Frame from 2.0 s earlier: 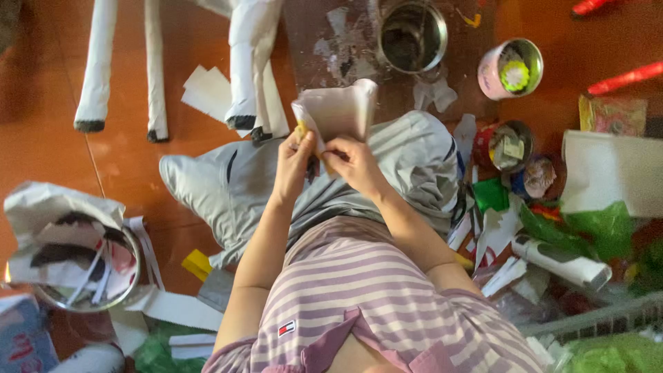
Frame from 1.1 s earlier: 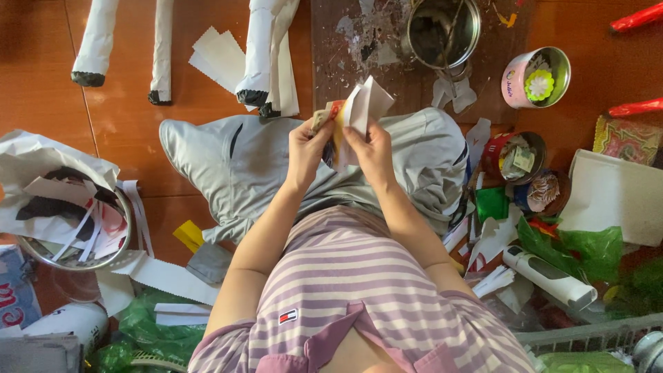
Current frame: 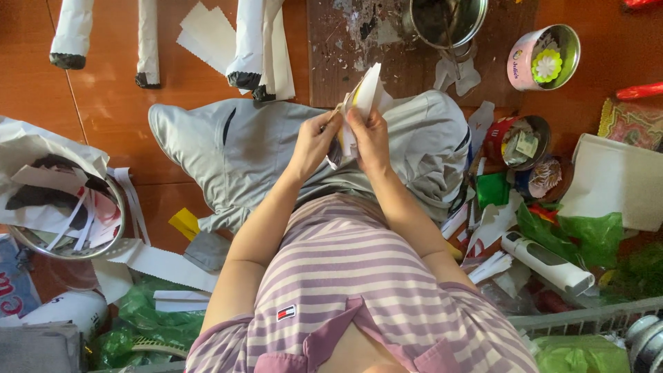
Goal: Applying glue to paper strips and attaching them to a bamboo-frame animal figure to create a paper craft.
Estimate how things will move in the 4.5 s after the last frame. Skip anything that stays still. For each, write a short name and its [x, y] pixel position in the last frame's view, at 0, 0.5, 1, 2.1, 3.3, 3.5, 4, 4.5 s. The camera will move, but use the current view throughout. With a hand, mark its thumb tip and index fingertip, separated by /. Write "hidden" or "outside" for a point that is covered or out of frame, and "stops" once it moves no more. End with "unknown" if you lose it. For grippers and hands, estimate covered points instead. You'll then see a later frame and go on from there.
white paper-covered horse figure: [249, 31] [249, 31] [249, 31] [249, 31] outside [203, 24] [220, 13] [202, 8]
white-backed gold foil sheet: [357, 109] [320, 106] [355, 99] hidden hidden hidden hidden hidden
yellow and white paper piece: hidden [452, 160] [436, 234] hidden hidden hidden hidden hidden
small scissors: [330, 124] [299, 115] [321, 121] hidden hidden hidden hidden hidden
left hand: [340, 120]/[342, 121] [297, 94]/[305, 104] [320, 106]/[330, 107] [204, 123]/[212, 118] [226, 146]/[209, 128] [232, 135]/[215, 113] [303, 72]/[307, 62] [304, 57]/[299, 43]
right hand: [352, 111]/[347, 108] [469, 159]/[471, 147] [432, 159]/[445, 141] [276, 115]/[267, 87] [398, 70]/[386, 35] [393, 83]/[383, 49] [389, 83]/[378, 50] [385, 85]/[375, 54]

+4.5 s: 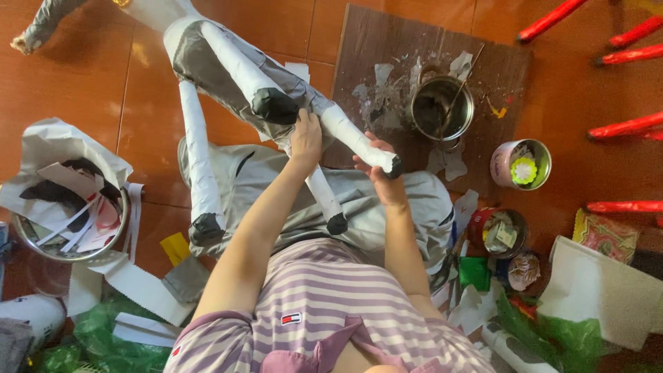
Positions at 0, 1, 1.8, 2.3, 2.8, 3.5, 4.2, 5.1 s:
white paper-covered horse figure: [243, 83] [246, 101] [242, 104] [246, 108] [313, 131] [313, 132] [317, 136] [319, 135]
left hand: [314, 133]/[313, 121] [319, 159]/[319, 150] [319, 150]/[318, 143] [227, 147]/[199, 131] [296, 180]/[294, 161] [169, 101]/[147, 90] [170, 111]/[155, 93] [167, 98]/[168, 91]
right hand: [376, 167]/[372, 142] [378, 179]/[373, 152] [373, 179]/[369, 152] [378, 168]/[381, 142] [466, 140]/[462, 116] [472, 146]/[463, 127] [475, 151]/[465, 132] [474, 151]/[463, 134]

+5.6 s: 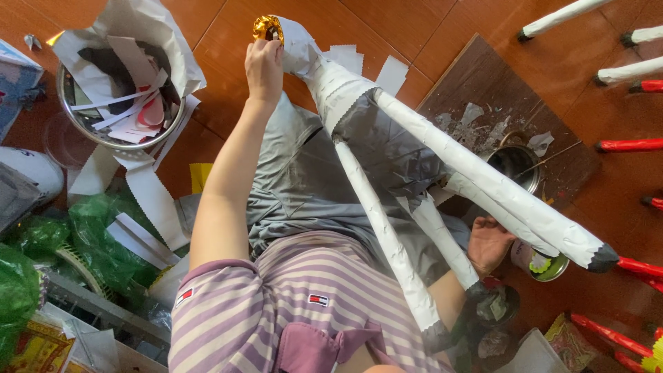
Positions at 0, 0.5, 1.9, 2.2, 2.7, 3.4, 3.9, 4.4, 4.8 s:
left hand: [280, 47]/[280, 44] [284, 50]/[281, 51] [261, 35]/[246, 15] [264, 32]/[255, 6] [260, 31]/outside [272, 25]/[270, 6] [261, 41]/[253, 23] [265, 37]/[254, 23] [271, 39]/[254, 17]

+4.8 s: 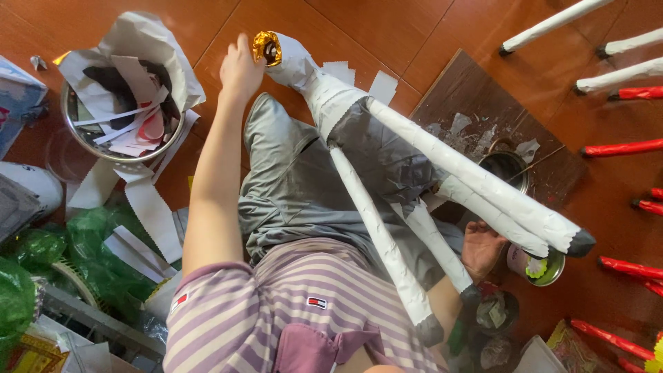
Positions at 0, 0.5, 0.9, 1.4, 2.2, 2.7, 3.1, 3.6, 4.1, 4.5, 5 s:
white paper-covered horse figure: [377, 148] [387, 133] [400, 78] outside [358, 13] stops
short white paper strip with serrated edges: hidden hidden hidden hidden [333, 99] [338, 95] [340, 147] [390, 160] [382, 160] stops
wooden glue stick: hidden hidden hidden hidden hidden hidden hidden [510, 194] [478, 202] [413, 175] [408, 156]
left hand: [266, 63]/[249, 43] [364, 189]/[388, 158] [332, 92]/[349, 69] [288, 133]/[294, 127] [292, 132]/[296, 129] [292, 133]/[296, 130] [312, 141]/[321, 119] [373, 167]/[375, 167] stops
right hand: [508, 237]/[509, 215] [519, 222]/[529, 198] [498, 219]/[519, 197] [334, 67]/[334, 37] [328, 110]/[340, 109] [338, 109]/[340, 110] [349, 149]/[346, 148] [479, 213]/[481, 207] [467, 227]/[467, 221] [413, 214]/[414, 205] [392, 196]/[397, 178]

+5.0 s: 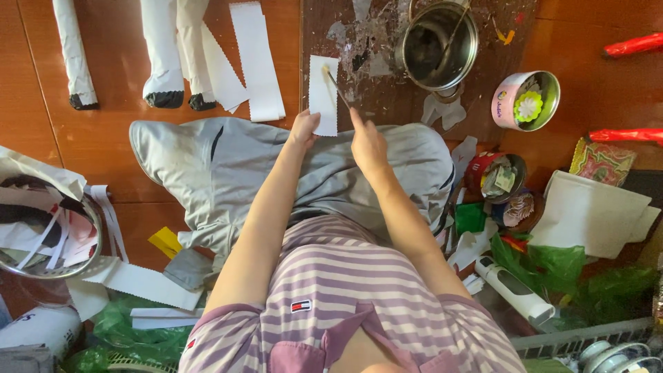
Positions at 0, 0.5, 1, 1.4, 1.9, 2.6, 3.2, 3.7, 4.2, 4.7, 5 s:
white paper-covered horse figure: [164, 41] [164, 41] [164, 41] [164, 41] [164, 41] [164, 41] [164, 41] outside outside outside outside
short white paper strip with serrated edges: [323, 95] [323, 92] [326, 91] [326, 93] [324, 95] [334, 86] [331, 110] [352, 120] [350, 131] [318, 158] [347, 48]
wooden glue stick: [339, 91] [343, 131] [344, 151] [344, 87] [336, 82] [358, 147] [479, 81] stops
left hand: [320, 113]/[325, 107] [318, 115]/[325, 116] [318, 110]/[322, 110] [318, 111]/[324, 110] [318, 111]/[323, 111] [324, 85]/[332, 85] [316, 112]/[325, 113] [236, 33]/outside outside [301, 119]/[270, 73] [317, 137]/[283, 99]
right hand: [355, 133]/[349, 111] [362, 164]/[358, 147] [362, 178]/[358, 168] [356, 132]/[352, 107] [348, 117]/[344, 98] [365, 164]/[364, 154] [391, 121]/[403, 88] [366, 131]/[369, 128] [366, 140]/[362, 135] [334, 150]/[336, 146] [362, 8]/[371, 14]

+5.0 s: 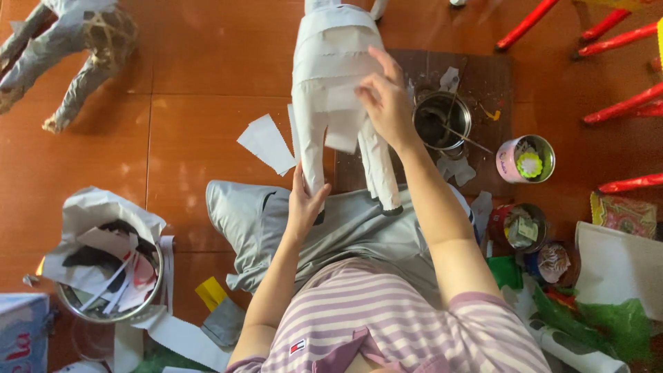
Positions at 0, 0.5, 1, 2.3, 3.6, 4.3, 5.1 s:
white paper-covered horse figure: [337, 62] [349, 63] [349, 63] [362, 72] [364, 56] [298, 23] [280, 22]
short white paper strip with serrated edges: [344, 116] [337, 111] [334, 110] [340, 115] [337, 90] [297, 49] [292, 52]
left hand: [328, 185]/[302, 158] [330, 107]/[323, 71] [328, 99]/[322, 66] [334, 108]/[288, 66] [329, 109]/[278, 71] [281, 72]/[240, 50] [270, 82]/[239, 62]
right hand: [352, 89]/[359, 92] [338, 70]/[355, 68] [340, 87]/[350, 58] [340, 149]/[341, 147] [328, 102]/[329, 88] [300, 69]/[297, 64] [301, 64]/[294, 63]

